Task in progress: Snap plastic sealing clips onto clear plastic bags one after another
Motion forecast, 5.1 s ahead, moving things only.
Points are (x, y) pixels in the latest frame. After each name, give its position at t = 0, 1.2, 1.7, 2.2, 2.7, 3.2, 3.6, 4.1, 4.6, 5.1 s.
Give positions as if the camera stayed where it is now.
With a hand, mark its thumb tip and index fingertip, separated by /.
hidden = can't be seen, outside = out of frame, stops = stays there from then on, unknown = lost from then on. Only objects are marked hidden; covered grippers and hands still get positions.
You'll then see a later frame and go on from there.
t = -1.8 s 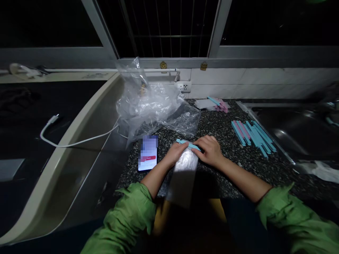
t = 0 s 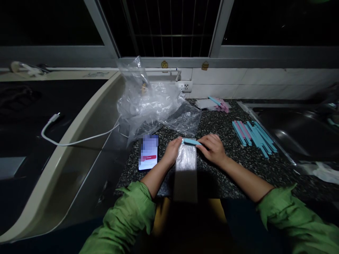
light blue sealing clip: (192, 142) (199, 142) (205, 140) (209, 137) (209, 134) (208, 133) (210, 136) (211, 137) (215, 133) (208, 139)
folded clear plastic bag: (186, 170) (185, 168) (184, 167) stops
left hand: (185, 136)/(185, 143) (180, 134)/(180, 142) (178, 133)/(178, 141) (176, 132)/(177, 141) (174, 132)/(177, 139) (174, 132)/(176, 139) (175, 132)/(177, 139) (177, 133)/(179, 138) (187, 144)/(185, 140) (189, 146)/(188, 142)
right hand: (197, 145)/(196, 143) (213, 133)/(213, 133) (220, 131)/(219, 130) (225, 128)/(224, 126) (230, 126)/(227, 126) (227, 126)/(225, 126) (208, 138)/(209, 131) (208, 138)/(209, 136) (213, 134)/(213, 133) (206, 139)/(207, 138)

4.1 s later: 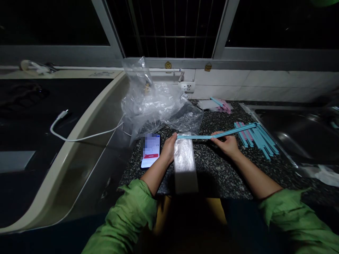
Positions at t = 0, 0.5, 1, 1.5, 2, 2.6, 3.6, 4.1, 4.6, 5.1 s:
light blue sealing clip: (213, 137) (217, 134) (209, 139) (207, 141) (205, 142) (202, 144) (196, 140) (183, 137) (181, 138) (185, 142)
folded clear plastic bag: (185, 163) (186, 163) (187, 164) (186, 163) (185, 164) (185, 166) (185, 167) (176, 163) (179, 166) (184, 169)
left hand: (179, 132)/(181, 138) (189, 143)/(187, 139) (192, 145)/(190, 141) (191, 143)/(189, 144) (184, 140)/(187, 141) (187, 140)/(186, 144) (188, 142)/(186, 148) (174, 139)/(172, 146) (179, 140)/(177, 146) (187, 143)/(183, 149)
right hand: (210, 138)/(211, 136) (215, 134)/(215, 134) (208, 140)/(209, 138) (206, 142)/(207, 141) (205, 143)/(206, 142) (208, 143)/(208, 143) (202, 147)/(201, 145) (188, 142)/(187, 140) (191, 145)/(188, 141) (196, 148)/(193, 145)

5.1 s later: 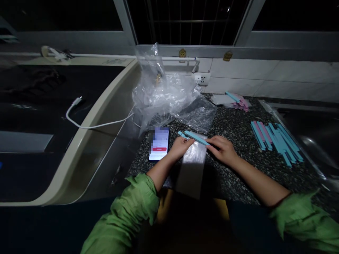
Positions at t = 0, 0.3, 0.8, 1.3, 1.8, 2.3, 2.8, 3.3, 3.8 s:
light blue sealing clip: (195, 138) (195, 136) (195, 138) (195, 138) (196, 139) (200, 143) (200, 142) (199, 141) (196, 135)
left hand: (197, 139)/(192, 145) (199, 143)/(195, 145) (197, 145)/(194, 145) (199, 141)/(196, 144) (192, 133)/(186, 144) (199, 140)/(193, 145) (198, 139)/(193, 141) (197, 137)/(192, 141) (190, 131)/(185, 138)
right hand: (207, 146)/(204, 142) (207, 145)/(204, 141) (207, 145)/(204, 141) (207, 145)/(203, 140) (207, 145)/(205, 139) (205, 151)/(205, 151) (204, 149)/(205, 150) (204, 148)/(206, 150) (210, 140)/(211, 142)

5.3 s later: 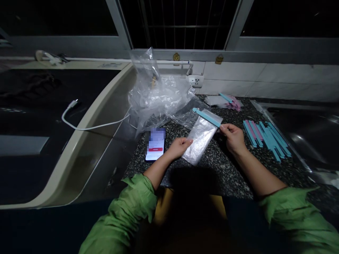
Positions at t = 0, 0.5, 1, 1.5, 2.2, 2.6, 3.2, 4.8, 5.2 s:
light blue sealing clip: (207, 118) (207, 118) (192, 135) (195, 130) (188, 125) (183, 122) (186, 125) (238, 111) (246, 97)
folded clear plastic bag: (201, 138) (200, 137) (195, 158) (204, 151) (200, 143) (196, 136) (198, 142) (227, 121) (230, 99)
left hand: (195, 140)/(189, 147) (196, 140)/(190, 147) (189, 133)/(185, 140) (190, 135)/(187, 141) (185, 130)/(183, 134) (180, 127)/(179, 132) (182, 129)/(182, 134) (213, 125)/(211, 125) (223, 109)/(213, 104)
right hand: (219, 126)/(219, 129) (218, 126)/(219, 130) (207, 137)/(209, 140) (205, 138)/(207, 142) (204, 139)/(207, 143) (208, 139)/(210, 142) (213, 136)/(212, 134) (242, 120)/(244, 121) (244, 106)/(245, 109)

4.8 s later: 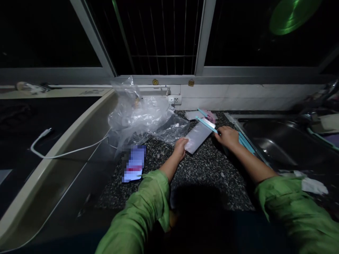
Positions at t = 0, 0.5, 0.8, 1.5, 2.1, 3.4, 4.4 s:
light blue sealing clip: (208, 126) (215, 112) (214, 111) (204, 111) (214, 117) stops
folded clear plastic bag: (199, 135) (202, 116) (201, 112) (194, 115) stops
crinkled clear plastic bag: (173, 129) (173, 129) (173, 129) (173, 129) (173, 129) (179, 135) (187, 136)
left hand: (190, 139)/(189, 139) (199, 123)/(191, 119) (202, 121)/(190, 113) (202, 134)/(201, 129) (170, 157)/(168, 152) (166, 148)/(168, 142) (166, 146)/(166, 138)
right hand: (215, 133)/(217, 132) (216, 119)/(219, 121) (213, 115)/(217, 118) (207, 118)/(209, 119) (176, 148)/(180, 144) (194, 146)/(194, 145) (198, 148)/(194, 148)

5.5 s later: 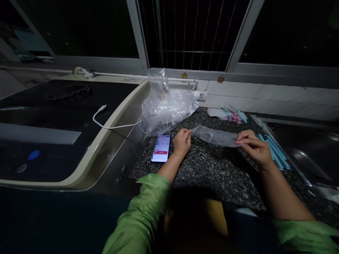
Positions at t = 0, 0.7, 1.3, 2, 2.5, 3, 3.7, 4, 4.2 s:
crinkled clear plastic bag: (215, 137) (219, 133) (218, 135) (209, 159) (203, 171) (202, 173) (211, 173) (207, 172) (206, 171)
left hand: (189, 134)/(192, 131) (192, 135)/(193, 134) (191, 135)/(192, 134) (196, 188)/(199, 183) (190, 197)/(196, 193) (185, 198)/(187, 192) (185, 204)/(189, 193) (192, 166)/(193, 161) (193, 168)/(193, 162)
right hand: (239, 144)/(235, 144) (248, 136)/(245, 136) (242, 140)/(241, 142) (225, 139)/(223, 141) (178, 153)/(179, 152) (182, 146)/(182, 147) (215, 139)/(215, 140) (217, 144)/(221, 147) (216, 145)/(219, 147)

